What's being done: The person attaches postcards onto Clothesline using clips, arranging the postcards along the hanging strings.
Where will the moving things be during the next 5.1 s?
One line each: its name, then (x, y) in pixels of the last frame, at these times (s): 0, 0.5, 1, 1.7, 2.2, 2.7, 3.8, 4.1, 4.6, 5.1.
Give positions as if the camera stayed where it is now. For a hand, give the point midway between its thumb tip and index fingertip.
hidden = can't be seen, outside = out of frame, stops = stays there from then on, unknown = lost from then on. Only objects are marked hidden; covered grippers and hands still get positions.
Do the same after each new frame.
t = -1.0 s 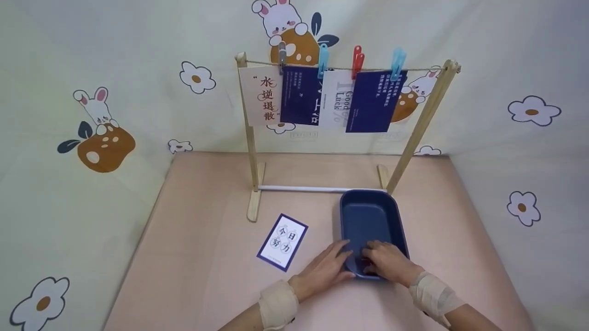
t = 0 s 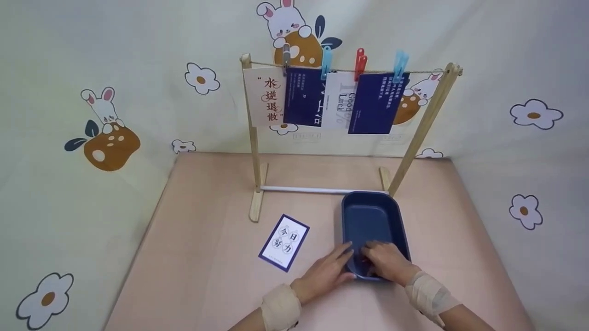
white postcard with blue border: (284, 243) (284, 243) (284, 243) (284, 243) (284, 243) (284, 243) (285, 244) (290, 244) (310, 228) (351, 191)
red clothespin: (364, 260) (367, 262) (366, 256) (365, 249) (365, 232) (367, 224) (365, 224) (365, 222) (377, 211) (380, 179)
left hand: (350, 265) (351, 265) (351, 266) (349, 267) (336, 263) (295, 245) (270, 246) (276, 247) (294, 235) (332, 201)
right hand: (363, 265) (361, 267) (362, 260) (359, 249) (356, 236) (359, 229) (357, 229) (359, 227) (370, 216) (376, 182)

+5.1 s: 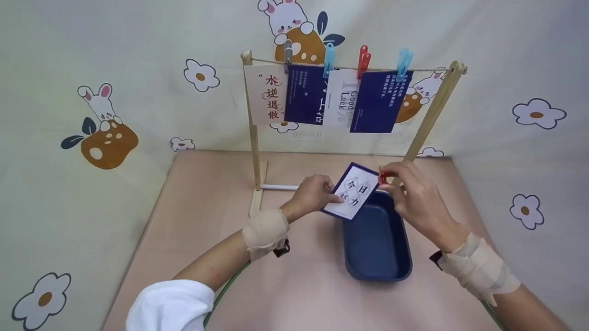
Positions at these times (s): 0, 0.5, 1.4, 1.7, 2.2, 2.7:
white postcard with blue border: (352, 190) (385, 148) (412, 104) stops
red clothespin: (383, 178) (412, 122) (439, 66) (437, 63) (431, 70) (433, 66)
left hand: (333, 201) (366, 161) (391, 120) (388, 124) (385, 119) (388, 119)
right hand: (378, 182) (408, 124) (443, 55) (440, 52) (431, 56) (434, 55)

